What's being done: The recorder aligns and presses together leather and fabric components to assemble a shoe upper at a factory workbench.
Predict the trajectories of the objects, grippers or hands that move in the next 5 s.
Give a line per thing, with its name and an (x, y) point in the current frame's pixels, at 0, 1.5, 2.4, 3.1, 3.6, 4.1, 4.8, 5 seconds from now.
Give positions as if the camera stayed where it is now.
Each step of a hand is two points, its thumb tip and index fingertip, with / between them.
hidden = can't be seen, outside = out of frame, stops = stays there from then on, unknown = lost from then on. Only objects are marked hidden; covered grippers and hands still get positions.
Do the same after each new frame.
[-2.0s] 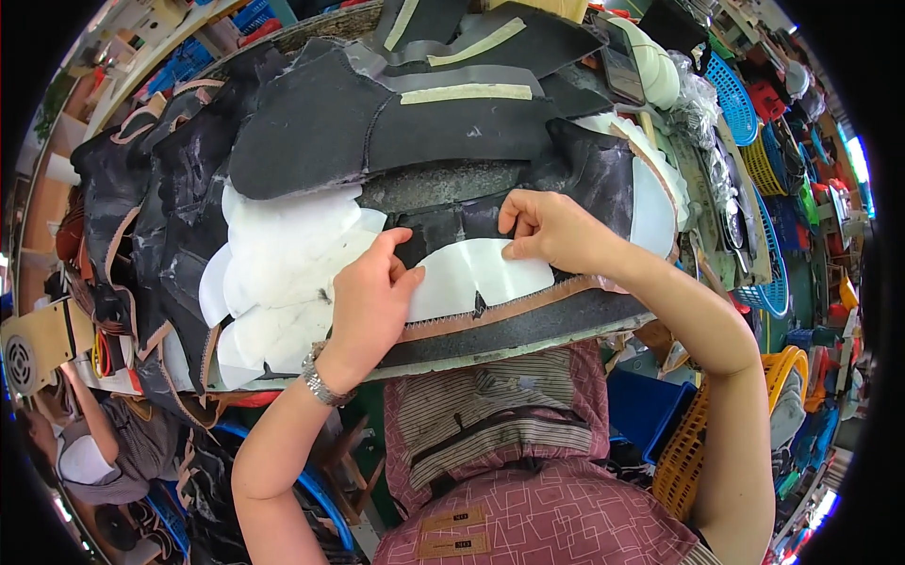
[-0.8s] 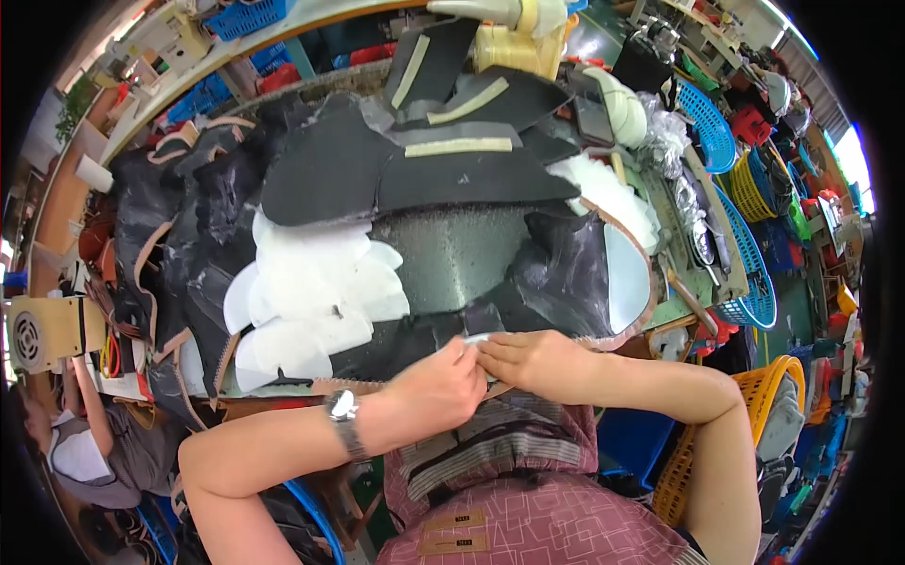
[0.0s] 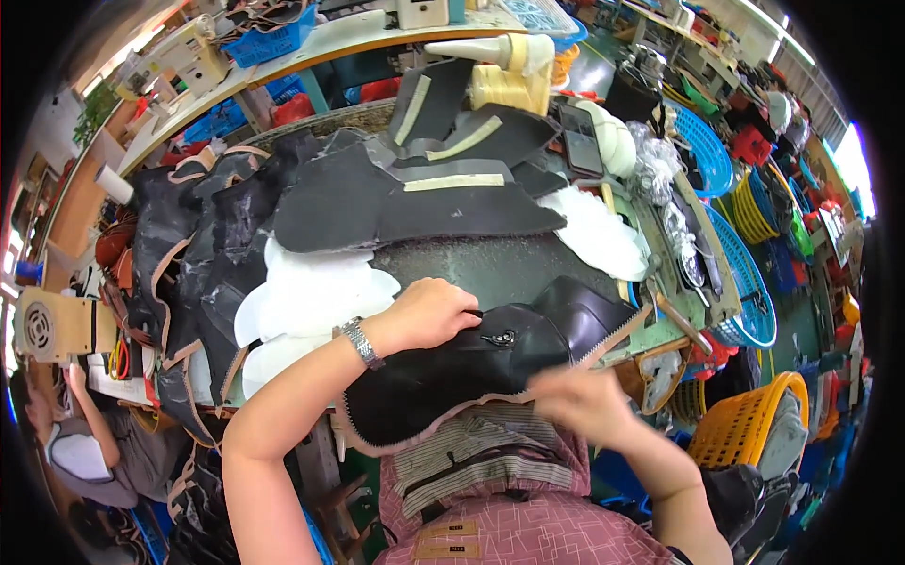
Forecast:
black leather shoe upper with tan trim: (488, 356) (435, 339) (405, 338) (406, 497) (489, 391) (498, 404) (490, 395) (489, 396)
fur-backed boot lining: (393, 205) (370, 193) (338, 141) (605, 295) (605, 295) (605, 295) (627, 313) (625, 316)
left hand: (475, 323)/(464, 320) (419, 248)/(430, 200) (228, 83)/(240, 54) (444, 472)/(440, 454) (571, 321)/(555, 315) (582, 320)/(574, 307) (582, 316)/(563, 311) (579, 317)/(561, 310)
right hand: (542, 405)/(537, 389) (427, 273)/(421, 254) (415, 254)/(414, 243) (505, 472)/(500, 431) (606, 379)/(609, 362) (610, 368)/(610, 352) stops

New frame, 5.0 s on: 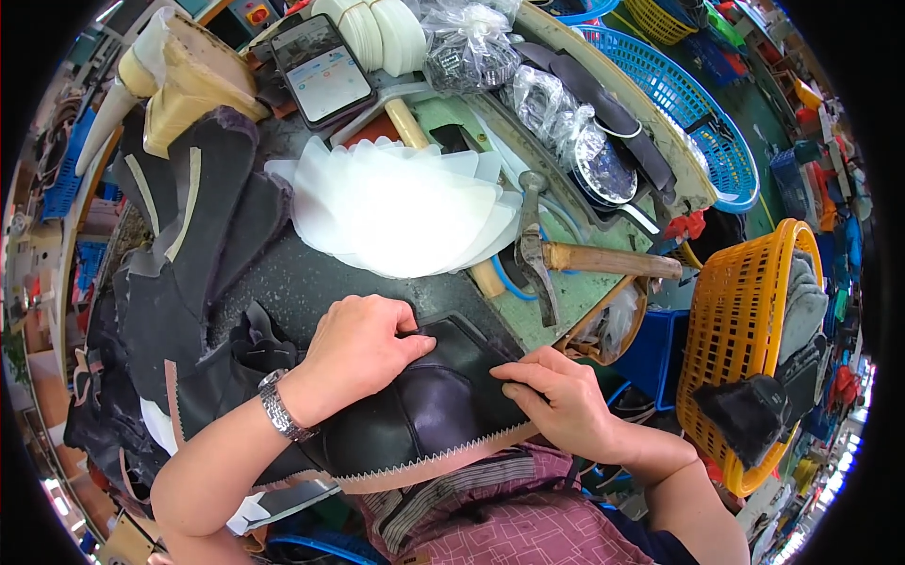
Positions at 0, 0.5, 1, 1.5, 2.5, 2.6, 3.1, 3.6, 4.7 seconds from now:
black leather shoe upper with tan trim: (410, 417) (397, 397) (391, 385) (424, 447) (509, 492) (514, 491) (504, 477) (495, 490) (421, 504)
fur-backed boot lining: (488, 333) (479, 332) (474, 340) (464, 422) outside outside outside outside outside
left hand: (427, 344)/(405, 338) (419, 343)/(397, 335) (408, 342)/(387, 337) (438, 426)/(421, 415) outside outside outside/(366, 554) outside/(395, 556) outside/(366, 548)
right hand: (510, 390)/(500, 372) (507, 392)/(512, 385) (494, 392)/(526, 376) (488, 445)/(475, 407) outside outside outside/(475, 545) outside/(479, 536) (421, 561)/(436, 529)

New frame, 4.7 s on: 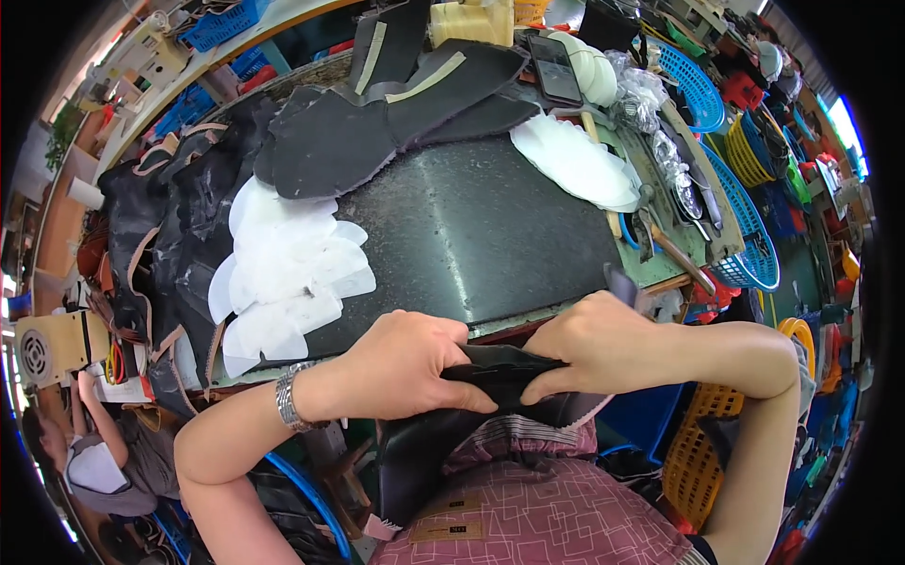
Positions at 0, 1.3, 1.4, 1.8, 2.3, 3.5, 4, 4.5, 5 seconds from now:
black leather shoe upper with tan trim: (460, 424) (476, 406) (475, 404) (480, 398) (474, 402) (478, 419) (489, 422) (543, 389) (591, 315)
fur-backed boot lining: (502, 353) (481, 354) (472, 352) (479, 326) (453, 329) (459, 313) (472, 327) (514, 290) (523, 261)
left hand: (486, 413)/(457, 388) (458, 381)/(454, 369) (464, 382)/(459, 370) (464, 382)/(455, 339) (439, 366)/(431, 357) (445, 364)/(434, 347) (474, 392)/(477, 377) (391, 181)/(410, 243) (444, 262)/(443, 264)
right hand: (533, 396)/(553, 368) (523, 392)/(527, 372) (524, 393)/(529, 370) (522, 385)/(534, 366) (520, 396)/(503, 372) (498, 382)/(497, 363) (511, 397)/(508, 380) (588, 220)/(566, 229) (714, 157)/(710, 154)

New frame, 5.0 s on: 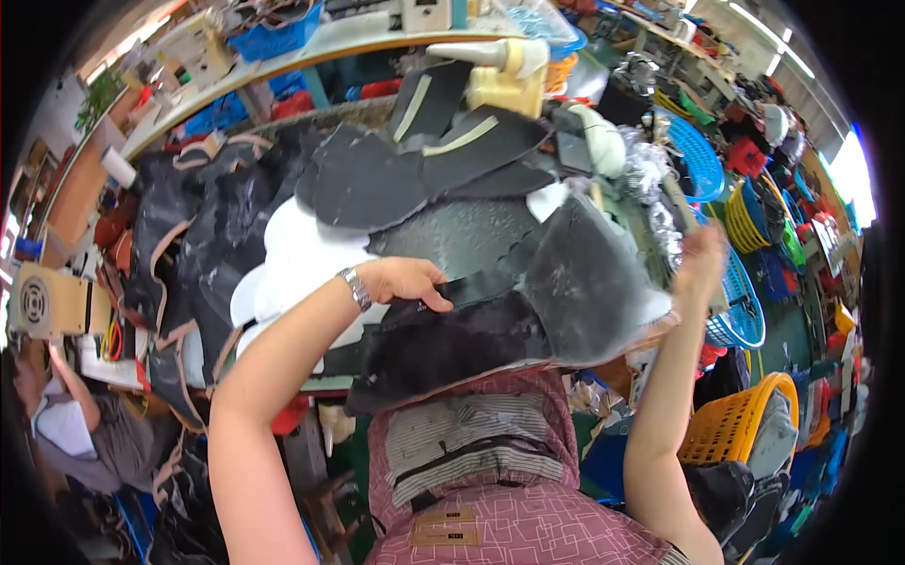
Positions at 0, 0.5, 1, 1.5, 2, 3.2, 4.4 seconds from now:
black leather shoe upper with tan trim: (580, 364) (416, 401) (610, 262) (600, 256) (629, 295) (560, 298) (560, 373)
fur-backed boot lining: (523, 314) (528, 289) (531, 276) (502, 284) (483, 301) (440, 325) (488, 326)
left hand: (454, 309)/(453, 311) (439, 315)/(438, 299) (429, 393)/(426, 356) (459, 380)/(452, 347) (457, 381)/(461, 319) (507, 332)/(494, 313) (518, 363)/(534, 332)
right hand: (700, 226)/(696, 223) (460, 376)/(446, 333) (476, 366)/(455, 356) (510, 368)/(472, 348) (516, 352)/(499, 327) (535, 383)/(530, 334) (584, 326)/(576, 312)

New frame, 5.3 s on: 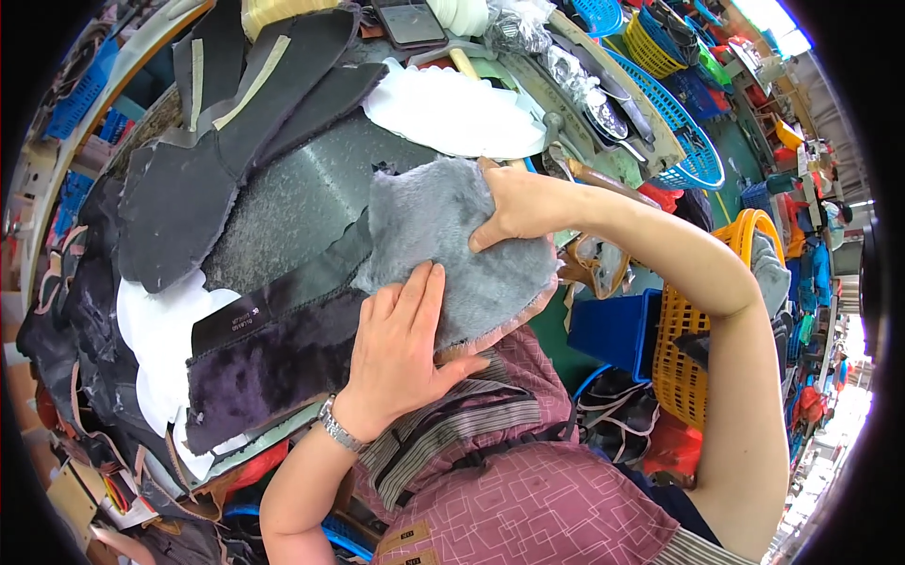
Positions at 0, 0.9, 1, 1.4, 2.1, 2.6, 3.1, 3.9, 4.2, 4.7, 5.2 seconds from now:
black leather shoe upper with tan trim: (516, 322) (544, 287) (548, 294) (519, 296) (503, 361) (513, 224) (514, 230) (517, 336) (522, 324) (516, 330) (425, 418)
fur-backed boot lining: (375, 290) (385, 287) (387, 286) (367, 263) (349, 275) (348, 270) (351, 271) (364, 275) (359, 270) (363, 268) (341, 290)
left hand: (472, 361)/(443, 274) (482, 318)/(495, 274) (482, 325)/(496, 283) (449, 339)/(400, 268) (450, 346)/(424, 278) (477, 355)/(407, 268) (446, 326)/(398, 264) (435, 342)/(445, 277) (452, 348)/(440, 277) (477, 322)/(489, 261) (409, 395)/(435, 373)
right hand: (477, 251)/(481, 180) (471, 223)/(467, 202) (446, 193)/(442, 201) (403, 189)/(416, 222) (510, 204)/(440, 243) (501, 226)/(432, 251) (463, 245)/(431, 257) (477, 226)/(491, 214) (476, 211)/(489, 198) (513, 243)/(522, 210) (352, 261)/(408, 240)

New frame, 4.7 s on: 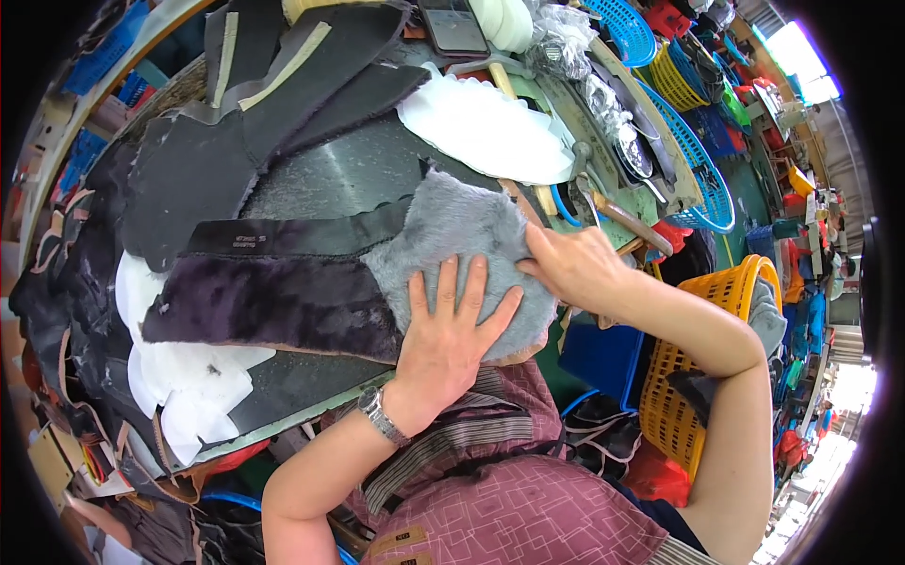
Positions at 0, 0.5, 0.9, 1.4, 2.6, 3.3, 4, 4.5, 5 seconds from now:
black leather shoe upper with tan trim: (520, 353) (422, 430) (491, 403) hidden (238, 252) (448, 372) (439, 383) (454, 381) (453, 385)
fur-backed boot lining: (375, 275) (352, 296) (339, 296) (340, 324) (332, 288) (357, 270) (383, 287) (397, 300) (349, 295)
left hand: (482, 341)/(503, 284) (408, 407)/(437, 388) (464, 346)/(386, 294) (498, 341)/(452, 290) (338, 358)/(307, 323) (396, 222)/(385, 186) (378, 201)/(366, 193) (381, 266)/(382, 245) (391, 229)/(390, 222)
right hand: (526, 268)/(539, 237) (368, 269)/(423, 252) (367, 270)/(406, 256) (369, 316)/(364, 271) (435, 321)/(421, 283) (458, 251)/(458, 217) (411, 253)/(416, 240) (416, 254)/(418, 247) (418, 274)/(415, 253)

